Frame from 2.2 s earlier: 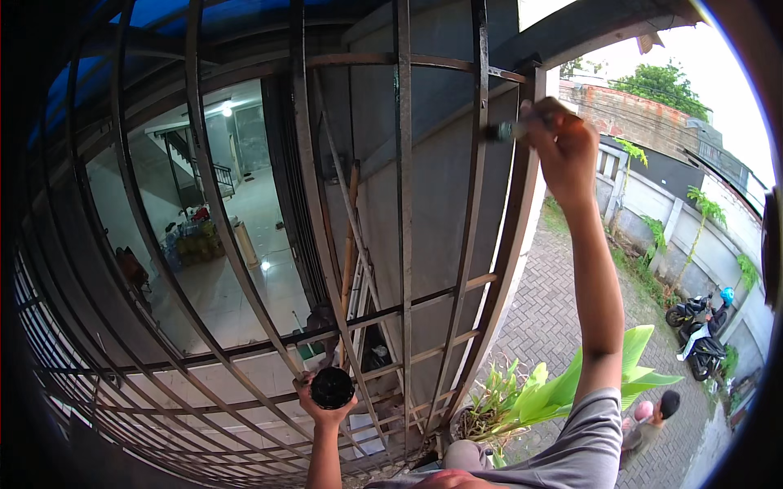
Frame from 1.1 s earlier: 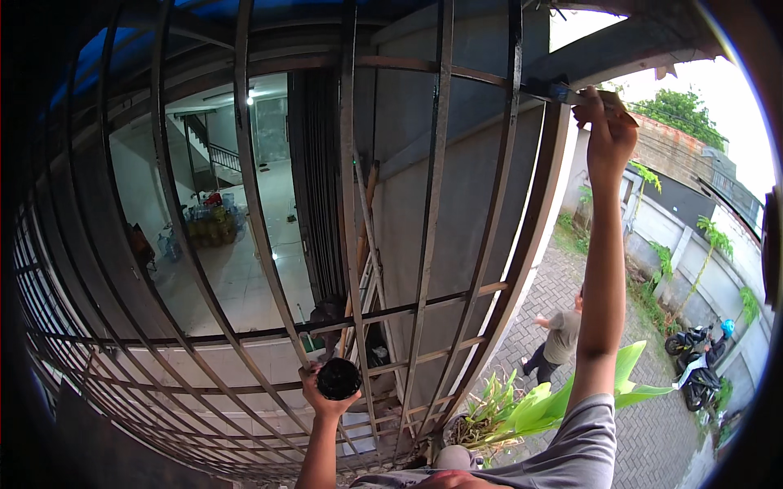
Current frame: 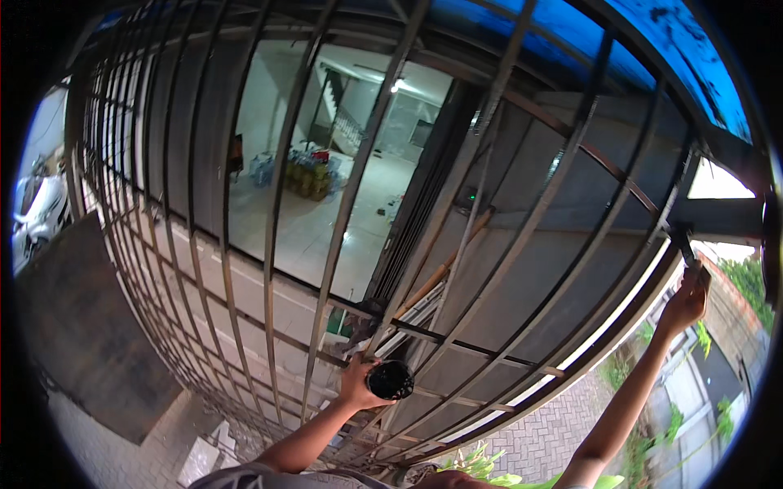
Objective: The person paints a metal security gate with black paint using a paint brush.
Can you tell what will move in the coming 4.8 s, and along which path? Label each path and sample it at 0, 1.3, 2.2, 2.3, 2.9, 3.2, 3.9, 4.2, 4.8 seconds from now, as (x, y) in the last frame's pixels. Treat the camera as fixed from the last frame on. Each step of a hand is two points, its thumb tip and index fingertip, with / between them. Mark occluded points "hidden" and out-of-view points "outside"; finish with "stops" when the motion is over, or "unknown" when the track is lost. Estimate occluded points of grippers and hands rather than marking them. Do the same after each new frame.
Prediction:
paint brush with orange-tipped handle: (692, 262) (684, 250) (681, 248) (678, 253) (686, 255) (683, 254) (692, 251) (691, 257) (691, 258)
right hand: (693, 269)/(690, 261) (694, 249)/(686, 246) (690, 263)/(688, 257) (687, 263)/(687, 256) (685, 264)/(685, 254) (686, 260)/(684, 250) (694, 254)/(693, 249) (700, 260)/(692, 264) (700, 252)/(694, 256)

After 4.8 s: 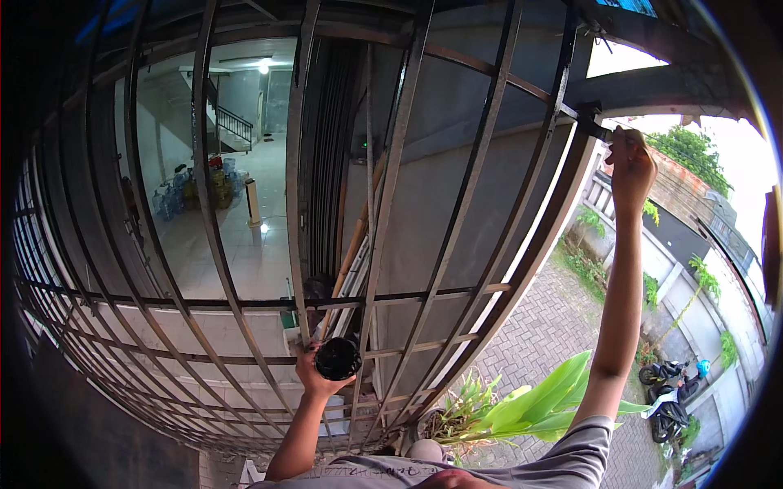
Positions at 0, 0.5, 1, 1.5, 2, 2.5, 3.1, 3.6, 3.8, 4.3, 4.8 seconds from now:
paint brush with orange-tipped handle: (612, 138) (604, 131) (600, 133) (602, 134) (649, 153) (628, 163) (612, 144) (584, 153) (610, 124) (593, 149) (557, 185)
right hand: (620, 130)/(614, 135) (607, 129)/(606, 129) (603, 127)/(601, 124) (603, 129)/(602, 129) (661, 152)/(655, 149) (639, 172)/(635, 163) (618, 144)/(615, 137) (592, 150)/(587, 148) (616, 129)/(610, 129) (594, 155)/(589, 151) (566, 182)/(564, 183)

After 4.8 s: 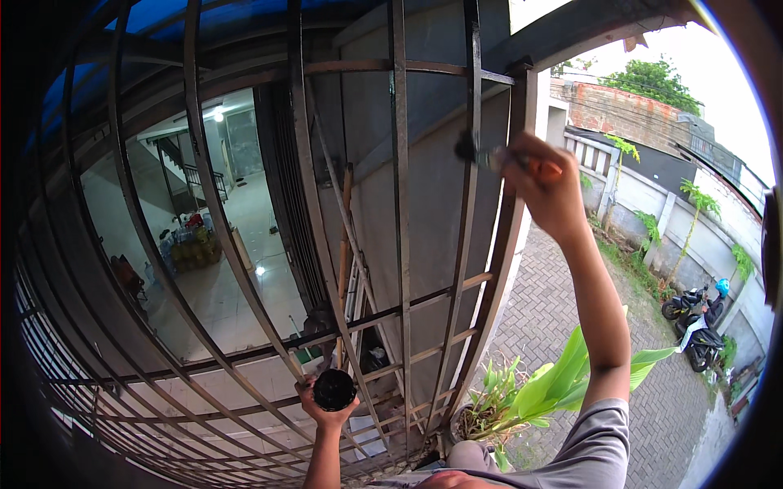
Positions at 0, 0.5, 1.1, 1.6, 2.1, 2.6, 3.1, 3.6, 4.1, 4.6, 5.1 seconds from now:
paint brush with orange-tipped handle: (504, 159) (531, 124) (505, 160) (525, 146) (520, 137) (494, 216) (484, 173) (501, 86) (509, 94) (510, 155) (519, 117)
right hand: (512, 153)/(511, 154) (528, 129)/(531, 125) (509, 165)/(514, 162) (527, 149)/(529, 145) (526, 155)/(524, 150) (500, 221)/(504, 214) (484, 179)/(490, 174) (498, 106)/(505, 99) (513, 114)/(514, 108) (514, 164)/(518, 160) (530, 112)/(522, 100)

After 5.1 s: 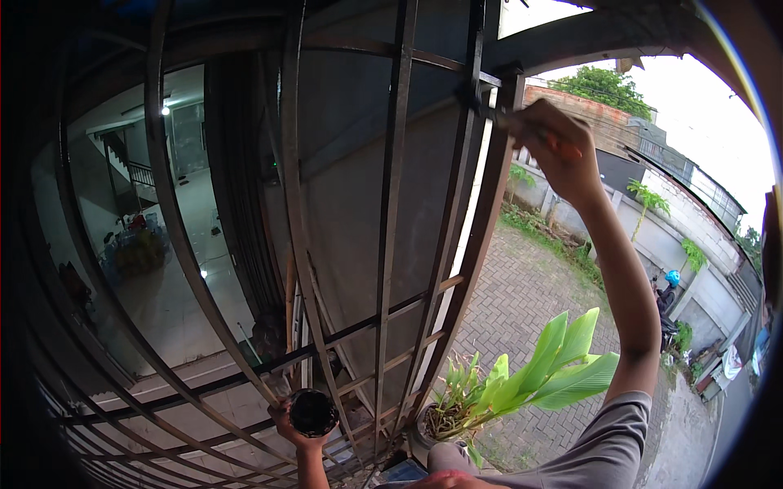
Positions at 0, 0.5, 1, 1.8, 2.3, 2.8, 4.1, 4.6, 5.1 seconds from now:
paint brush with orange-tipped handle: (514, 121) (520, 76) (541, 2) outside (517, 80) (517, 154) (462, 173) (488, 105) (489, 159)
right hand: (525, 117)/(518, 105) (538, 63)/(532, 67) (543, 12)/(538, 13) outside (519, 78)/(517, 81) (521, 159)/(520, 154) (458, 170)/(457, 160) (480, 131)/(483, 133) (475, 161)/(486, 159)

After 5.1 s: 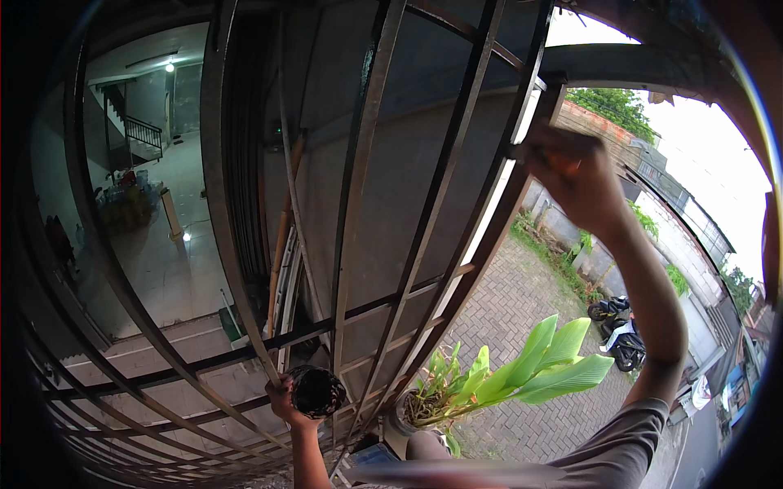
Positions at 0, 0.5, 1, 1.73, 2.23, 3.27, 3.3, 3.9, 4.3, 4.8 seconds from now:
paint brush with orange-tipped handle: (536, 156) (517, 147) (506, 188) (544, 138) (509, 177) (544, 110) (543, 133) (504, 190) (496, 209) (492, 245)
right hand: (523, 156)/(533, 156) (510, 159)/(519, 155) (507, 186)/(519, 184) (539, 148)/(539, 134) (511, 179)/(509, 170) (542, 145)/(532, 139) (531, 160)/(521, 155) (512, 187)/(502, 179) (506, 203)/(505, 197) (492, 255)/(494, 247)

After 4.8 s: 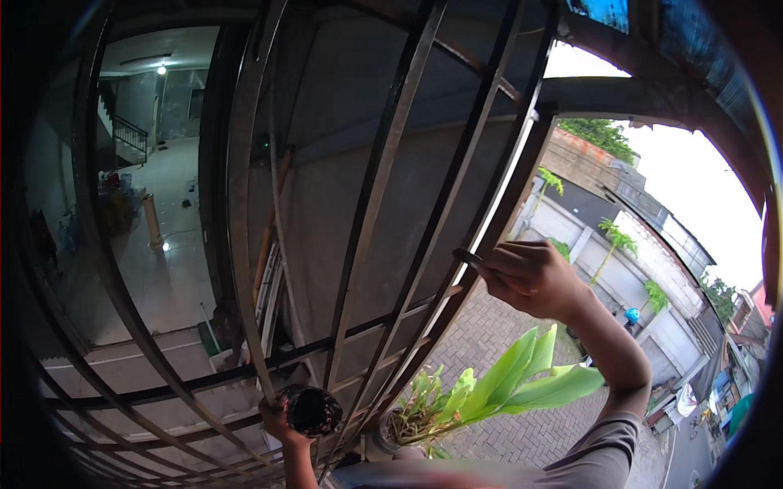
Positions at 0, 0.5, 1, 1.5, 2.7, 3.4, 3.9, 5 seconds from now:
paint brush with orange-tipped handle: (489, 268) (415, 406) (361, 414) (348, 399) (327, 410) (368, 399) (381, 399) (466, 297)
right hand: (489, 277)/(492, 270) (419, 416)/(420, 401) (368, 427)/(352, 405) (359, 410)/(337, 394) (345, 417)/(334, 408) (394, 397)/(393, 388) (399, 401)/(400, 393) (493, 295)/(488, 285)

